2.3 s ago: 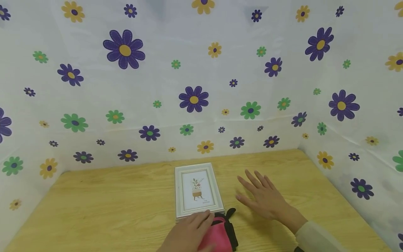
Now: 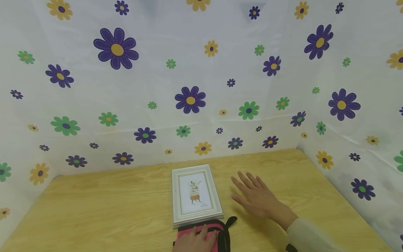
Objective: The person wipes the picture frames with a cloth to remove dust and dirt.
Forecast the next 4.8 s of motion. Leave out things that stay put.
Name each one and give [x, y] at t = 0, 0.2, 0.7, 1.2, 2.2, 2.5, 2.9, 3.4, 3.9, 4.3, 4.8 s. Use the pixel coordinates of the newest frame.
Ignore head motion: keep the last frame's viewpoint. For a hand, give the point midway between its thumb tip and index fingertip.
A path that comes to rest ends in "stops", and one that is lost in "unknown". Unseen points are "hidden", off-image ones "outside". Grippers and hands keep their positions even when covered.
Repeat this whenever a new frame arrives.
pink cloth with black trim: [205, 237] [204, 236] [202, 236] [197, 237] [172, 167] [180, 172] [182, 172] [182, 178] [182, 174] [183, 178] [182, 173]
left hand: [211, 237] [211, 237] [210, 238] [199, 244] [166, 163] [173, 169] [175, 175] [175, 183] [176, 176] [177, 183] [177, 176]
right hand: [224, 182] [214, 179] [202, 174] [200, 175] unknown

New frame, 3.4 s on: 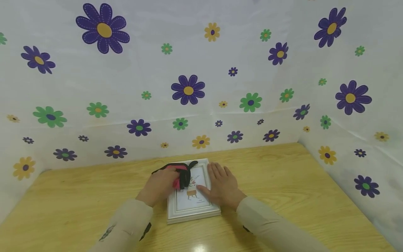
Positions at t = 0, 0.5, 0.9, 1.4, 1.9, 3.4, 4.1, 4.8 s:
pink cloth with black trim: [179, 175] [179, 170] [180, 174] [178, 169] [180, 180] [181, 193] [181, 190] [180, 187]
left hand: [171, 179] [173, 172] [173, 178] [173, 171] [173, 179] [173, 195] [173, 194] [173, 186]

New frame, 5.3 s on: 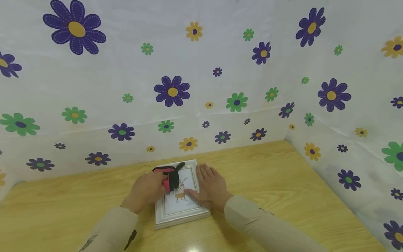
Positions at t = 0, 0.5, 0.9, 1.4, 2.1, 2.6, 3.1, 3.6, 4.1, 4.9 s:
pink cloth with black trim: [169, 178] [169, 191] [171, 208] [169, 187] [170, 189] [170, 202] [171, 200] [170, 199] [171, 204] [177, 207]
left hand: [161, 181] [162, 194] [163, 205] [162, 191] [164, 194] [161, 203] [162, 204] [163, 201] [162, 205] [175, 215]

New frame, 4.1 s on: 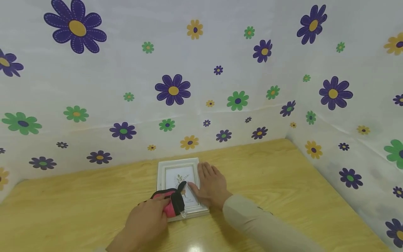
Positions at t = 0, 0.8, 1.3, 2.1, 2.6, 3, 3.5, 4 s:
pink cloth with black trim: [172, 202] [178, 205] [191, 205] [178, 207] [196, 202] [180, 205] [202, 203] [176, 208]
left hand: [163, 204] [176, 214] [189, 213] [169, 216] [187, 212] [179, 214] [192, 209] [172, 216]

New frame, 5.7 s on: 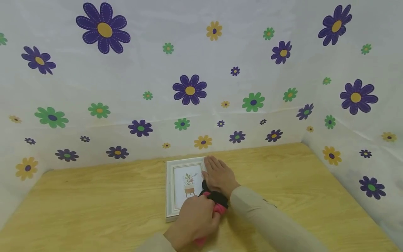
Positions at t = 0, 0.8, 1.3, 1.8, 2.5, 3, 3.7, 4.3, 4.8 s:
pink cloth with black trim: [214, 204] [213, 202] [197, 204] [189, 205] [190, 205] [190, 204] [189, 205] [194, 204] [214, 199]
left hand: [202, 209] [202, 207] [189, 208] [184, 206] [184, 207] [184, 206] [184, 207] [188, 206] [208, 204]

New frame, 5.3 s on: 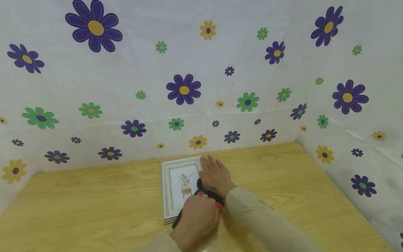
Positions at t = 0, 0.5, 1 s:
pink cloth with black trim: [210, 200] [189, 206] hidden
left hand: [202, 205] [180, 207] unknown

